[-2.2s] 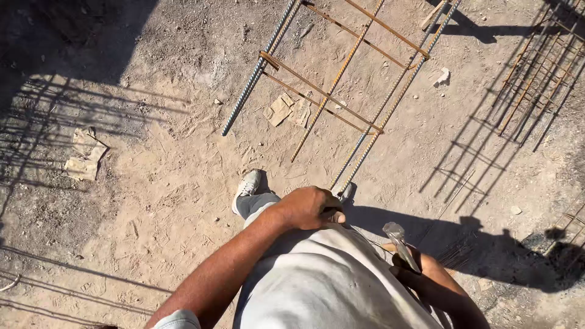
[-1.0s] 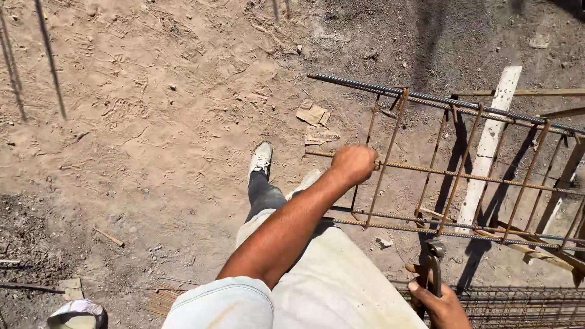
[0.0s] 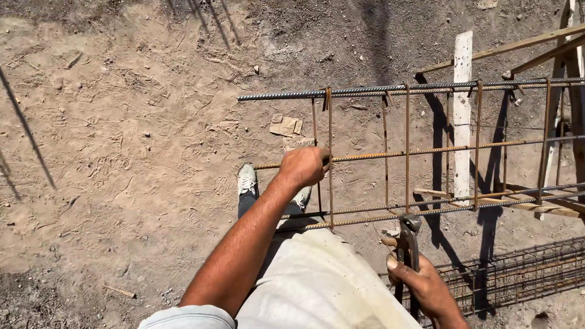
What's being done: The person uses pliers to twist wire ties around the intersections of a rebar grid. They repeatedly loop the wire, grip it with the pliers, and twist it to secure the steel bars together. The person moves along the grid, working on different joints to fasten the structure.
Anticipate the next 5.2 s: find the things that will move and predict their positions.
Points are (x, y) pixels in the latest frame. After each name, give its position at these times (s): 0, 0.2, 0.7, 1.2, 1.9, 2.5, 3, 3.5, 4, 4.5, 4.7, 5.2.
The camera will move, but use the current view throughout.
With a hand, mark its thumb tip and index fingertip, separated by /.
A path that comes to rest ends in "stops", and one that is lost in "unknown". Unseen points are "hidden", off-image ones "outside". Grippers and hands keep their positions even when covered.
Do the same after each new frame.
long-handled steel tying pliers: (409, 256) (391, 238) (378, 209) (379, 205) (355, 190) (351, 189) (350, 200) (352, 189) (346, 187) (353, 189) stops
thin steel tie wire: hidden hidden hidden (364, 170) (339, 178) (335, 178) (339, 183) (337, 176) (334, 171) (334, 171) (337, 170) (341, 172)
left hand: (330, 165)/(325, 160) (330, 166)/(326, 159) (332, 166)/(325, 164) (350, 166)/(342, 168) (341, 166)/(326, 153) (339, 167)/(325, 144) (345, 163)/(331, 133) (341, 160)/(327, 127) (344, 157)/(326, 164) (341, 139)/(325, 155) (338, 127)/(326, 154) (338, 159)/(325, 159)
right hand: (390, 262)/(385, 242) (376, 243)/(371, 227) (365, 211)/(360, 202) (369, 207)/(366, 204) (347, 180)/(340, 179) (343, 185)/(335, 177) (343, 200)/(336, 192) (345, 180)/(339, 173) (341, 178)/(336, 176) (346, 178)/(339, 180) (349, 179)/(344, 174) (346, 180)/(341, 177)

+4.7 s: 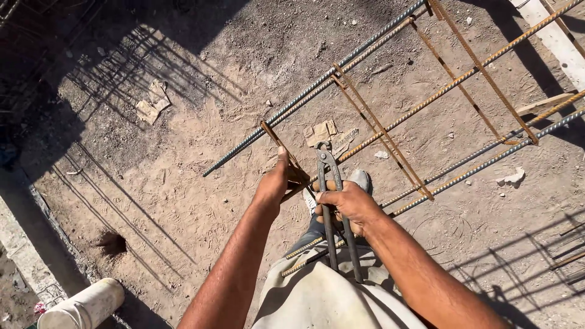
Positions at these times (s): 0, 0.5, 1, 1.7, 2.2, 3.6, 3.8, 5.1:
long-handled steel tying pliers: (335, 201) (331, 200) (336, 194) (369, 204) (371, 215) (331, 177) (342, 177) (340, 140)
thin steel tie wire: (309, 190) (312, 191) (316, 199) (351, 196) (348, 204) (330, 180) (342, 177) (325, 164)
left hand: (285, 152)/(302, 175) (302, 180)/(293, 186) (311, 196)/(316, 196) (351, 192)/(344, 189) (334, 198)/(340, 184) (323, 183)/(334, 170) (343, 181)/(362, 170) (313, 170)/(335, 159)
right hand: (318, 196)/(316, 190) (318, 196)/(314, 196) (320, 194)/(319, 196) (359, 215)/(367, 215) (354, 225)/(366, 216) (316, 181)/(324, 174) (326, 178)/(332, 172) (354, 154)/(339, 134)

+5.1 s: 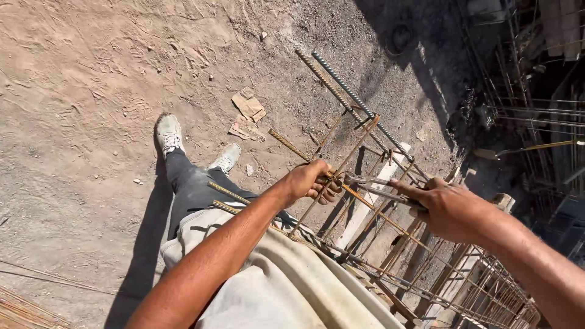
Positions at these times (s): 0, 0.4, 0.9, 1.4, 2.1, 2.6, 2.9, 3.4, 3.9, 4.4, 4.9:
long-handled steel tying pliers: (402, 193) (413, 195) (406, 188) (425, 199) (430, 193) (432, 142) (430, 93) (408, 114) (409, 129) (414, 159) (411, 208)
thin steel tie wire: (346, 176) (342, 179) (340, 179) hidden hidden (485, 168) (435, 199) (433, 207) (431, 212) (458, 227) (481, 247)
left hand: (326, 164)/(339, 178) (331, 163)/(341, 178) (328, 164)/(337, 178) (371, 212)/(386, 153) (397, 208)/(398, 178) (386, 156)/(380, 149) (386, 137)/(383, 128) (360, 141)/(364, 137) (373, 154)/(366, 146) (377, 179)/(379, 156) (376, 215)/(399, 200)
right hand: (412, 212)/(394, 186) (407, 202)/(390, 178) (399, 190)/(404, 172) (414, 206)/(435, 192) (424, 214)/(467, 180) (455, 162)/(464, 113) (436, 84)/(432, 86) (422, 110)/(417, 113) (423, 122)/(424, 117) (440, 161)/(438, 139) (456, 254)/(415, 215)

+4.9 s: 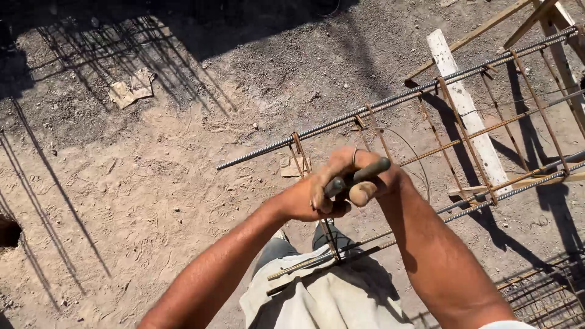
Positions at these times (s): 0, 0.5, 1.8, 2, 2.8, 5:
long-handled steel tying pliers: (343, 183) (374, 146) (367, 159) (389, 233) (310, 256) outside
thin steel tie wire: (416, 157) (357, 130) (367, 231) (368, 242) (311, 191) (381, 239)
left hand: (348, 201)/(358, 166) (362, 180)/(350, 159) (331, 182)/(355, 167) (371, 240)/(348, 223) (343, 193)/(326, 211) (350, 231)/(341, 218)
right hand: (372, 207)/(326, 202) (388, 112)/(381, 114) (360, 142)/(387, 154) (403, 199)/(421, 184) (319, 262)/(314, 262) outside

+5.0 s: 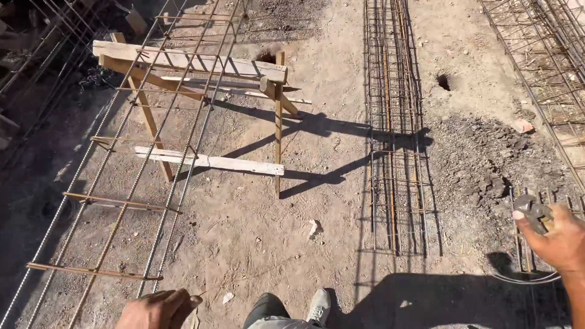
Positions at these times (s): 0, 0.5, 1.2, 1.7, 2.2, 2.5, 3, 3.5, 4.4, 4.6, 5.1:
long-handled steel tying pliers: (548, 233) (483, 115) (427, 13) (346, 72) (368, 98) (374, 93) (352, 91) (332, 52) (283, 57) (274, 74) (273, 81)
thin steel tie wire: (238, 280) (328, 161) (348, 59) (352, 78) (356, 93) (356, 96) (325, 87) (314, 56) (260, 67) (249, 76) (250, 84)
left hand: (201, 306)/(190, 306) (316, 193)/(312, 192) (334, 72)/(327, 79) (344, 101)/(342, 104) (353, 75)/(350, 84) (345, 82)/(338, 92) (288, 70)/(278, 72) (240, 110)/(235, 120) (236, 67)/(239, 82) (235, 69)/(237, 85) (235, 77)/(237, 90)

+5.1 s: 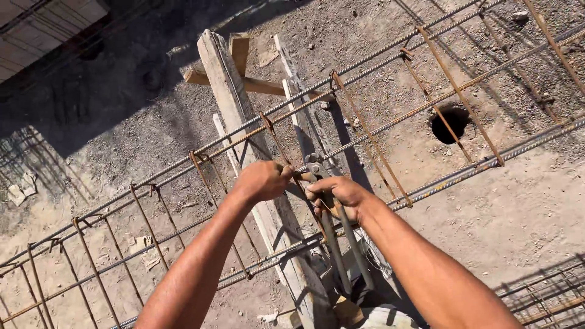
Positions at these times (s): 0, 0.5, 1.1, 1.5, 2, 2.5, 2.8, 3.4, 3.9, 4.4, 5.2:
long-handled steel tying pliers: (335, 215) (332, 226) (341, 224) (337, 217) (347, 207) (357, 218) (357, 218) (348, 175) (317, 189) outside (357, 107)
thin steel tie wire: (303, 190) (305, 189) (316, 183) (313, 185) (319, 195) (335, 186) (327, 186) (321, 160) (310, 162) (385, 233) (400, 237)
left hand: (291, 169)/(280, 182) (286, 170)/(276, 170) (293, 173)/(290, 177) (293, 175)/(288, 175) (303, 182)/(306, 182) (319, 175)/(319, 166) (283, 169)/(301, 161) (306, 159)/(320, 150) (337, 145)/(338, 148) (328, 141)/(337, 145) (360, 150)/(351, 133)
right hand: (312, 186)/(302, 177) (309, 199)/(310, 204) (316, 199)/(318, 204) (315, 193)/(316, 196) (323, 188)/(308, 182) (332, 197)/(320, 186) (332, 196)/(319, 180) (315, 145)/(311, 151) (280, 171)/(294, 172) outside (356, 125)/(328, 118)

